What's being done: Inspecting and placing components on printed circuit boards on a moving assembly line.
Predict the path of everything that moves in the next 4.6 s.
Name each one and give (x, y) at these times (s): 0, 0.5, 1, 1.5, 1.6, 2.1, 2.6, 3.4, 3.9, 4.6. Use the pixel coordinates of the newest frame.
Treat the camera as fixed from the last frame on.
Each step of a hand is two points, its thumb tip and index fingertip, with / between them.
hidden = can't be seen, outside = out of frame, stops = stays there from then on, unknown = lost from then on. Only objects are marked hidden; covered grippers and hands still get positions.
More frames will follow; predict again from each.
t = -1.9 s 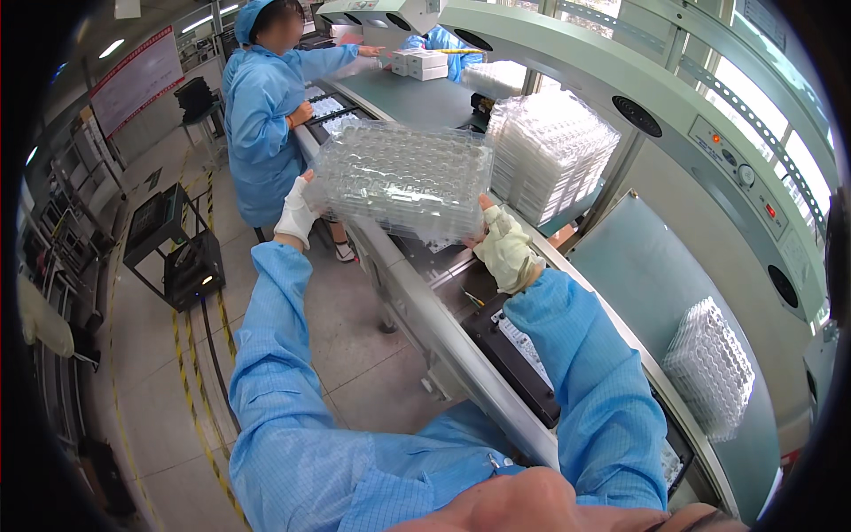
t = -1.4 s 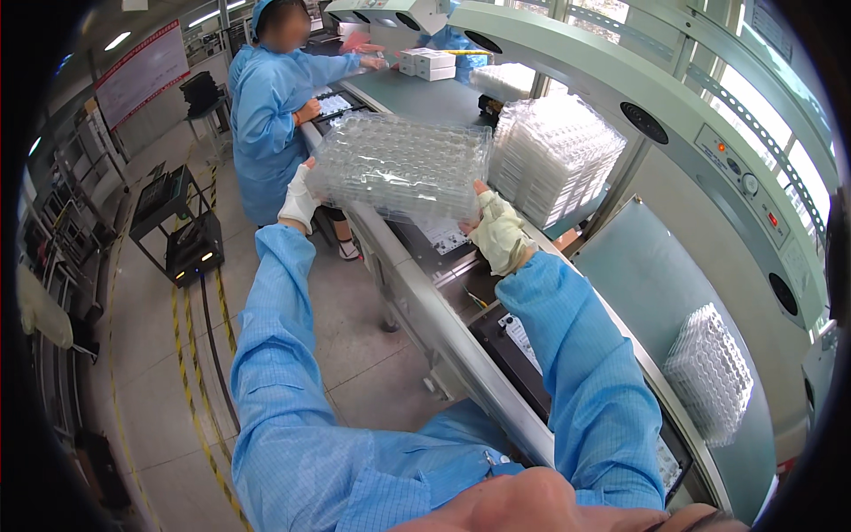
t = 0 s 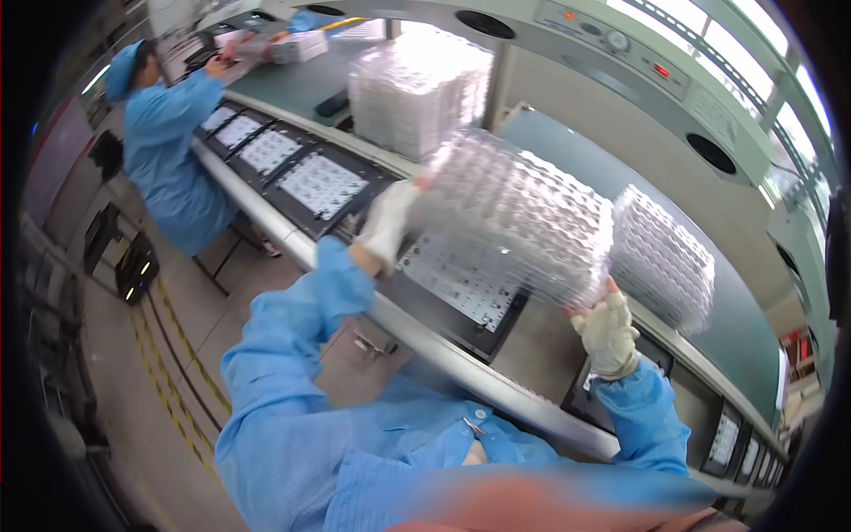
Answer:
stack of clear plastic trays: (516, 217) (548, 209) (525, 193) (542, 183) (555, 188) (556, 189) (562, 188) (553, 193) (559, 181) (559, 181)
black carrier with white circuit board: (605, 388) (605, 388) (605, 388) (605, 388) (605, 388) (605, 388) (605, 388) (638, 396) (619, 372) (588, 326)
left hand: (418, 181)/(427, 183) (480, 156)/(481, 167) (453, 136)/(454, 151) (469, 131)/(463, 146) (489, 131)/(478, 144) (476, 146)/(476, 155) (489, 148)/(482, 156) (475, 181)/(472, 157) (506, 375)/(542, 367) (515, 298)/(541, 294)
right hand: (641, 318)/(609, 273) (629, 263)/(619, 249) (599, 259)/(587, 257) (572, 258)/(588, 249) (583, 259)/(599, 249) (610, 256)/(604, 251) (656, 319)/(643, 301) (682, 406)/(683, 401) (671, 390)/(668, 381) (624, 351)/(627, 340)

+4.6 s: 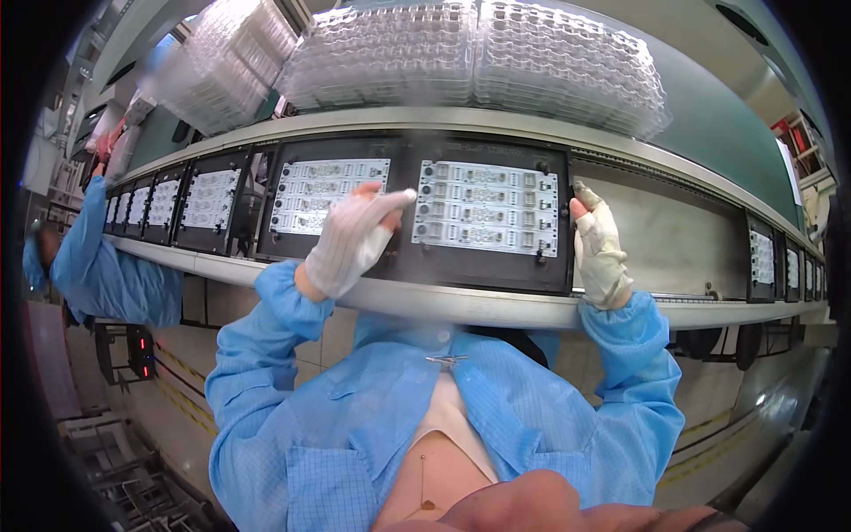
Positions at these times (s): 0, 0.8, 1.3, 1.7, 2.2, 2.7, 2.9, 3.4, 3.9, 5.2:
black carrier with white circuit board: (488, 209) (473, 200) (473, 200) (473, 199) (473, 200) (484, 198) (503, 196) (491, 201) (492, 198) (478, 191)
left hand: (390, 222)/(412, 202) (426, 174)/(447, 154) (428, 191)/(455, 178) (431, 196)/(456, 181) (435, 195)/(462, 174) (463, 188)/(493, 158) (454, 188)/(479, 167) (457, 203)/(473, 188) (472, 221)/(479, 207) (417, 181)/(443, 167)
right hand: (574, 203)/(577, 184) (514, 180)/(496, 160) (515, 175)/(496, 138) (521, 171)/(504, 132) (515, 178)/(497, 136) (526, 177)/(511, 135) (555, 170)/(534, 142) (533, 206)/(517, 189) (539, 227)/(522, 207) (537, 133)/(506, 108)

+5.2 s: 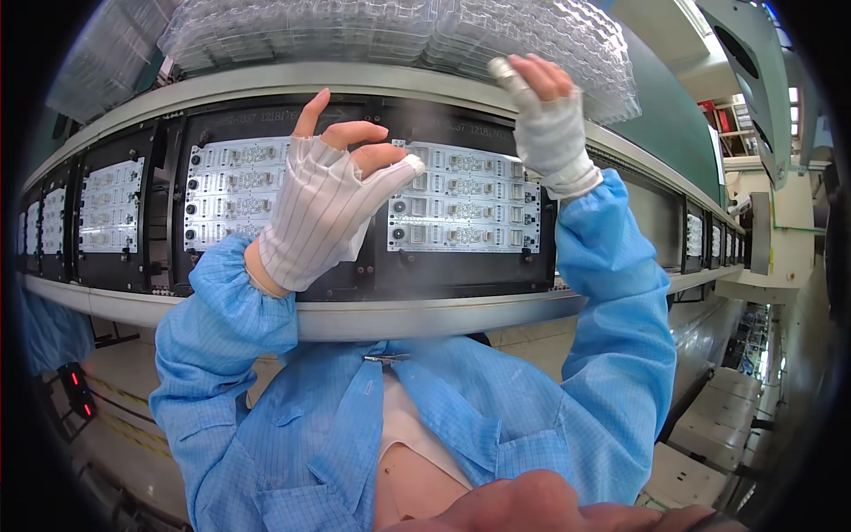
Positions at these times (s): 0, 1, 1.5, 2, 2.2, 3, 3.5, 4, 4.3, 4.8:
black carrier with white circuit board: (464, 199) (441, 209) (429, 242) (429, 242) (429, 242) (483, 195) (495, 199) (420, 195) (416, 198) (531, 192)
single clear plastic tray: hidden (43, 270) (43, 270) (43, 270) (43, 270) (43, 270) (43, 270) (43, 270) (43, 270) (76, 314)
left hand: (370, 179)/(415, 165) (345, 171)/(386, 148) (312, 147)/(353, 113) (324, 154)/(364, 122) (320, 155)/(363, 123) (319, 143)/(360, 120) (425, 182)/(450, 153) (320, 215)/(341, 193) (315, 261)/(327, 244) (97, 347)/(99, 357)
right hand: (511, 109)/(486, 77) (522, 146)/(500, 91) (420, 116)/(393, 69) (436, 105)/(388, 65) (451, 66)/(410, 22) (570, 195)/(583, 161) (573, 209)/(583, 179) (503, 176)/(497, 131) (508, 176)/(505, 143) (603, 200)/(607, 177)

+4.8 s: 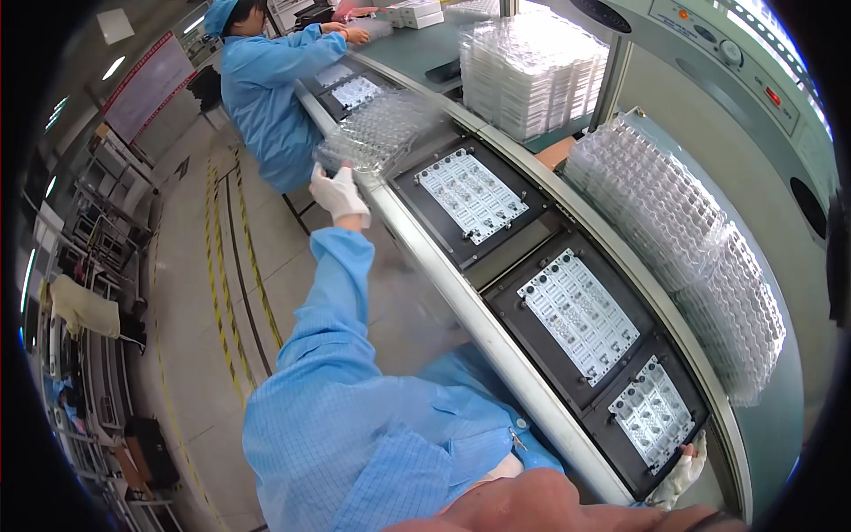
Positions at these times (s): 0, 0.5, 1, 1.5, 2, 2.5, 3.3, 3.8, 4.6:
black carrier with white circuit board: (652, 414) (650, 415) (652, 417) (657, 395) stops
single clear plastic tray: (380, 133) (380, 125) (374, 119) (403, 121) (600, 285) (697, 399) (732, 465) (731, 467) (738, 461)
left hand: (350, 160)/(336, 163) (344, 137)/(341, 153) (328, 134)/(334, 137) (327, 161)/(340, 156) (506, 224)/(524, 225) (669, 328)/(660, 319) (725, 407)/(722, 404) (735, 405)/(729, 404) (744, 405)/(737, 402)
right hand: (691, 444)/(704, 432) (689, 444)/(699, 434) (692, 442)/(703, 433) (662, 357)/(671, 336) (665, 360)/(652, 338) (700, 467)/(697, 447) outside/(703, 510) (705, 518)/(703, 505) (711, 525)/(712, 503)

